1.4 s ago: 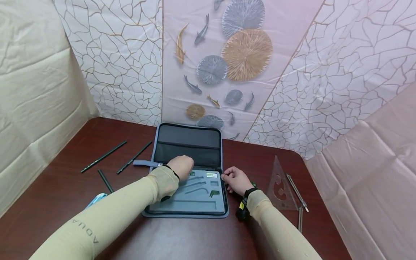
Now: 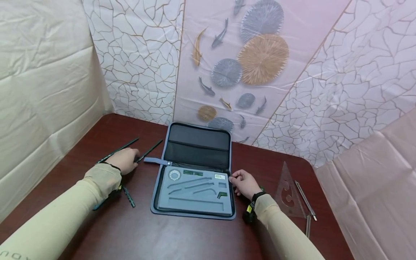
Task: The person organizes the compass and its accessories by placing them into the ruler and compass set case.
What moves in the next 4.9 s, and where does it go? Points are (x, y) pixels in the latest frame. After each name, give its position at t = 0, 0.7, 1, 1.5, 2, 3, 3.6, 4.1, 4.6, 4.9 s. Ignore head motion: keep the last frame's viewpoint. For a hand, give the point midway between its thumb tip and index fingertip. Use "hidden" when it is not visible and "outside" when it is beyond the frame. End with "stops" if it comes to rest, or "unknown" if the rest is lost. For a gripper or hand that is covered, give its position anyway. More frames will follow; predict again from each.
dark green pencil: (145, 155) (145, 157) (144, 156) (143, 156) (140, 148) (189, 190) (191, 205) (193, 207) (193, 203) (195, 207)
left hand: (144, 159) (140, 165) (140, 163) (143, 157) (134, 151) (176, 187) (183, 199) (184, 203) stops

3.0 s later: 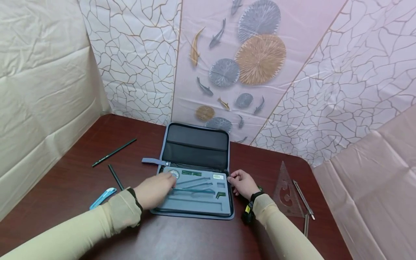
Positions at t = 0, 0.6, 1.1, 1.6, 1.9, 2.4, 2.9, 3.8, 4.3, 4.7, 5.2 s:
dark green pencil: (187, 191) (190, 205) (191, 207) (191, 203) (193, 207) stops
dark green pencil: (120, 184) (120, 184) (120, 184) (120, 184) (120, 184) (120, 184) (120, 184) (120, 184) (129, 187) (133, 184) (138, 179)
left hand: (175, 187) (181, 199) (182, 203) (184, 201) (184, 204) (184, 207) (184, 206) (132, 181) (128, 180) stops

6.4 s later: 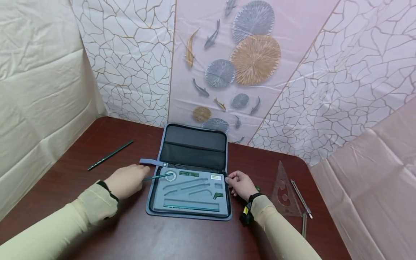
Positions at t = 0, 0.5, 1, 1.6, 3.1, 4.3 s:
dark green pencil: (151, 178) (191, 200) (194, 206) (194, 206) (185, 204) (191, 206)
left hand: (149, 177) (189, 195) (194, 201) (190, 203) (177, 198) (180, 201)

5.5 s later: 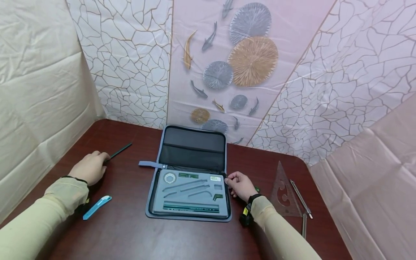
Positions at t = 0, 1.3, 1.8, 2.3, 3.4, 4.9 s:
dark green pencil: (111, 157) (113, 158) (120, 160) (172, 184) (193, 206) (193, 205)
left hand: (115, 162) (111, 166) (124, 166) (165, 185) (185, 203) (184, 217)

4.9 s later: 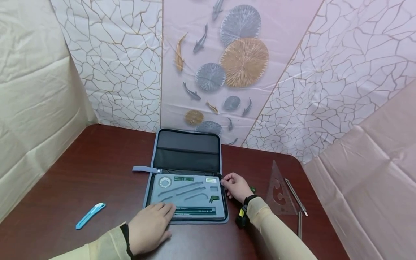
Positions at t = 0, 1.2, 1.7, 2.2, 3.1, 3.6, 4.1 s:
light blue utility knife: (90, 215) (90, 215) (94, 212) (98, 209) (99, 208) (98, 207) (102, 200)
left hand: (180, 220) (162, 208) (120, 199) (109, 204) (106, 202) (102, 205) (107, 197)

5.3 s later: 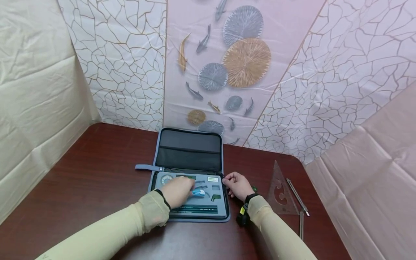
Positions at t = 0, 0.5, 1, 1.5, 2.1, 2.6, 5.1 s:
left hand: (197, 192) (199, 194) (197, 200) (165, 173) (159, 173) (159, 171) (160, 167)

